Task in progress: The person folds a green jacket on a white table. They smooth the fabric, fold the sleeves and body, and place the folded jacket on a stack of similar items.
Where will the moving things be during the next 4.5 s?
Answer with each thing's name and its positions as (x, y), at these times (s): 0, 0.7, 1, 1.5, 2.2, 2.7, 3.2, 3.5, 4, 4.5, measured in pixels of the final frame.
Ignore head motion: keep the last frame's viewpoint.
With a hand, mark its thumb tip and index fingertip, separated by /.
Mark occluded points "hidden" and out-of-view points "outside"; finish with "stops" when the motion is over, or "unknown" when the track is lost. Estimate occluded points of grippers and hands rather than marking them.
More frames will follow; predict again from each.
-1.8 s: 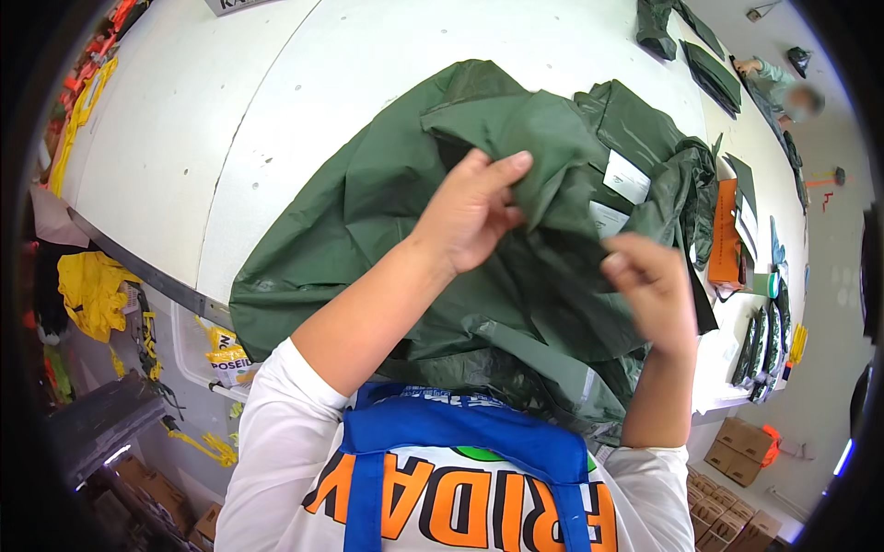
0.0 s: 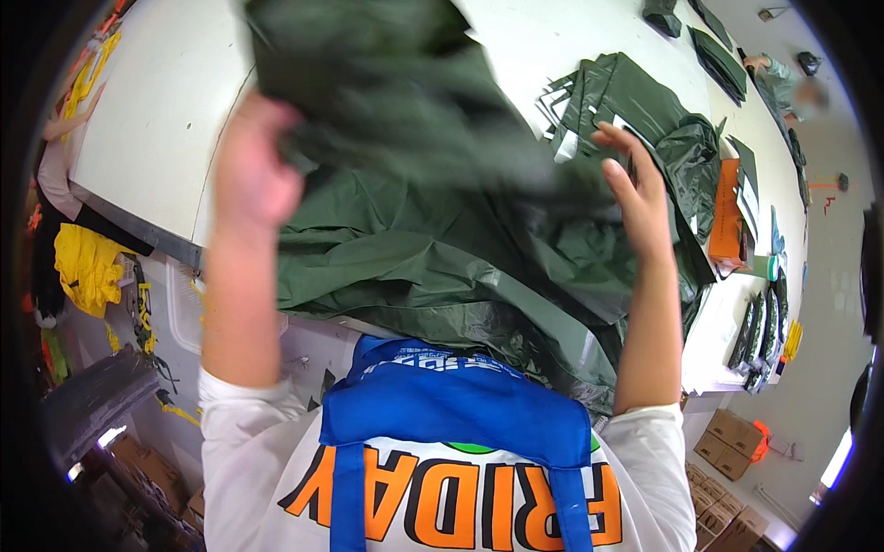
green rain jacket: (449, 207) (455, 202) (472, 195) (422, 220) (372, 218) (372, 218) (408, 213) (411, 216) (401, 212) (373, 243)
small black thread snips: hidden hidden hidden hidden (367, 202) (419, 179) (459, 160) (479, 151) (410, 240) (441, 248)
left hand: (277, 106)/(294, 77) (463, 245)/(468, 200) (538, 220)/(532, 164) (383, 205)/(389, 186) (375, 232)/(361, 215) (403, 245)/(399, 222) (301, 172)/(299, 160) (399, 264)/(392, 251) (335, 227)/(336, 229) (235, 264)/(242, 224)
right hand: (602, 166)/(605, 130) (618, 138)/(627, 126) (756, 172)/(752, 138) (534, 308)/(509, 282) (386, 199)/(343, 199) (409, 217)/(397, 200) (542, 64)/(533, 59) (467, 163)/(471, 152) (407, 254)/(402, 243) (442, 265)/(446, 251)

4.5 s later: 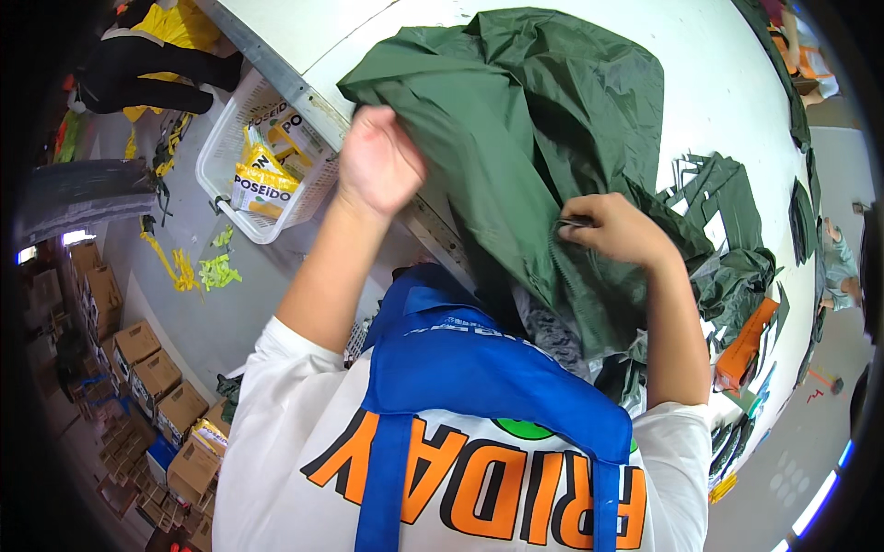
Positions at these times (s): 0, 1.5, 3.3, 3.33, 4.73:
green rain jacket: (539, 179) (557, 165) (616, 217) (623, 215) (609, 246)
small black thread snips: (575, 222) (532, 266) (590, 244) (598, 243) hidden
left hand: (381, 108)/(421, 77) (531, 238)/(516, 228) (562, 243)/(560, 234) (565, 255)/(564, 244) (532, 4)/outside
right hand: (570, 237)/(575, 228) (533, 275)/(532, 260) (586, 247)/(590, 248) (594, 246)/(598, 247) (635, 387)/(638, 389)

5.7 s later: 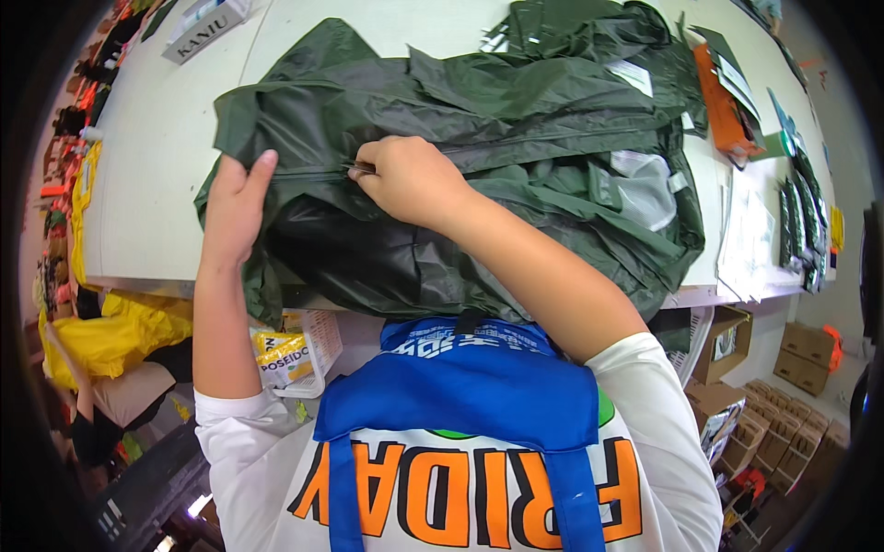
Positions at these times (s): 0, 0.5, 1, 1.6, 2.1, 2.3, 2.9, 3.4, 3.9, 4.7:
green rain jacket: (449, 179) (465, 195) (469, 204) (478, 204) (444, 201) (448, 198) (443, 200) (404, 202) (367, 205) (340, 215)
small black thread snips: (360, 168) (541, 182) (638, 202) (637, 201) (654, 200) hidden hidden hidden (336, 295) hidden
left hand: (266, 148)/(258, 123) (207, 159)/(206, 144) (437, 163)/(436, 129) (537, 212)/(528, 205) (527, 214)/(513, 200) (408, 219)/(402, 209) (398, 218)/(392, 214) (320, 255)/(313, 240) (292, 257)/(298, 250) (298, 243)/(294, 233)
right hand: (373, 171)/(377, 167) (694, 228)/(699, 239) (632, 207)/(637, 198) (625, 215)/(632, 212) (642, 213)/(653, 216) (678, 208)/(685, 209) (516, 220)/(525, 214) (518, 218)/(528, 212) (340, 283)/(330, 278) (349, 261)/(335, 251)

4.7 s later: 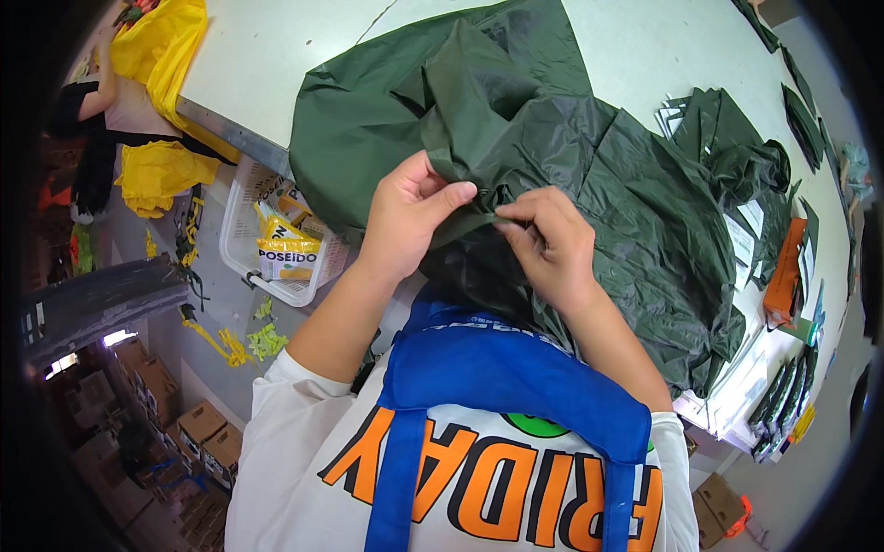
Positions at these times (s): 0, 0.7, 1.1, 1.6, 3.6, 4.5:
green rain jacket: (532, 186) (536, 199) (560, 214) (625, 185) (658, 110) (598, 134)
left hand: (469, 181)/(465, 167) (394, 238)/(395, 199) (291, 195)/(301, 184) outside unknown
right hand: (506, 231)/(508, 216) (667, 260)/(693, 246) (723, 330)/(724, 329) (827, 284)/(823, 275) unknown

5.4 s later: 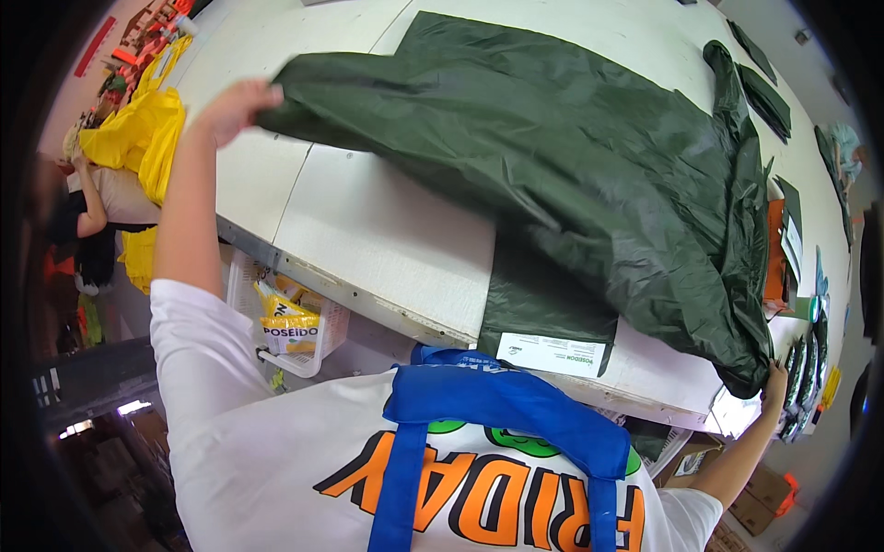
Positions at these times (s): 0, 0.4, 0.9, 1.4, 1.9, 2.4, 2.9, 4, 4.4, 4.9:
green rain jacket: (559, 166) (555, 181) (529, 207) (565, 201) (604, 238) (606, 279) (610, 288) (639, 312) (660, 336) (627, 284)
left hand: (279, 99)/(289, 97) (245, 138)/(258, 130) (361, 227)/(353, 194) (432, 212)/(431, 177) (435, 218)/(431, 184) (597, 384)/(604, 369) (639, 362)/(644, 331) (607, 478)/(609, 437) (623, 480)/(629, 425) (630, 326)/(599, 302)
right hand: (774, 360)/(768, 361) (770, 366)/(766, 368) (707, 386)/(706, 388) (716, 298)/(731, 303) (737, 329)/(748, 330) (707, 378)/(706, 376) (706, 389)/(697, 369) (673, 315)/(679, 285) (695, 373)/(687, 353) (726, 341)/(727, 343)

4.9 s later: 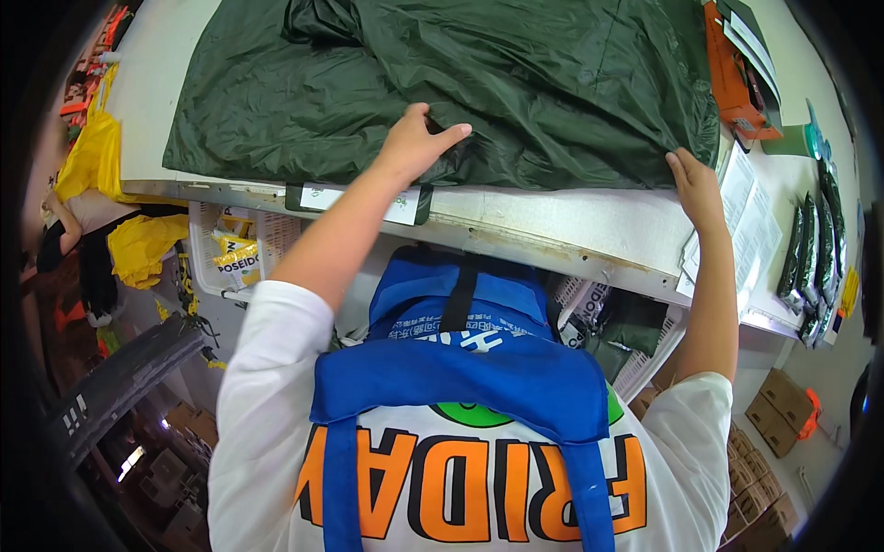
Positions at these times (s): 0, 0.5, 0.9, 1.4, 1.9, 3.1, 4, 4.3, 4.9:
green rain jacket: (449, 83) (431, 89) (354, 83) (255, 93) (269, 75) (332, 62) (352, 67) (354, 73) (357, 79)
left hand: (465, 130)/(433, 119) (420, 203)/(419, 183) (257, 94)/(247, 89) (236, 149)/(223, 135) (249, 134)/(237, 126) (244, 155)/(239, 152) (234, 100)/(239, 86) (238, 110)/(251, 107) (203, 110)/(205, 112)
right hand: (671, 156)/(677, 163) (623, 101)/(638, 91) (431, 177)/(430, 154) (298, 94)/(307, 91) (310, 117)/(311, 107) (418, 153)/(437, 126) (492, 133)/(528, 96) (491, 137)/(534, 96) (491, 158)/(529, 107)

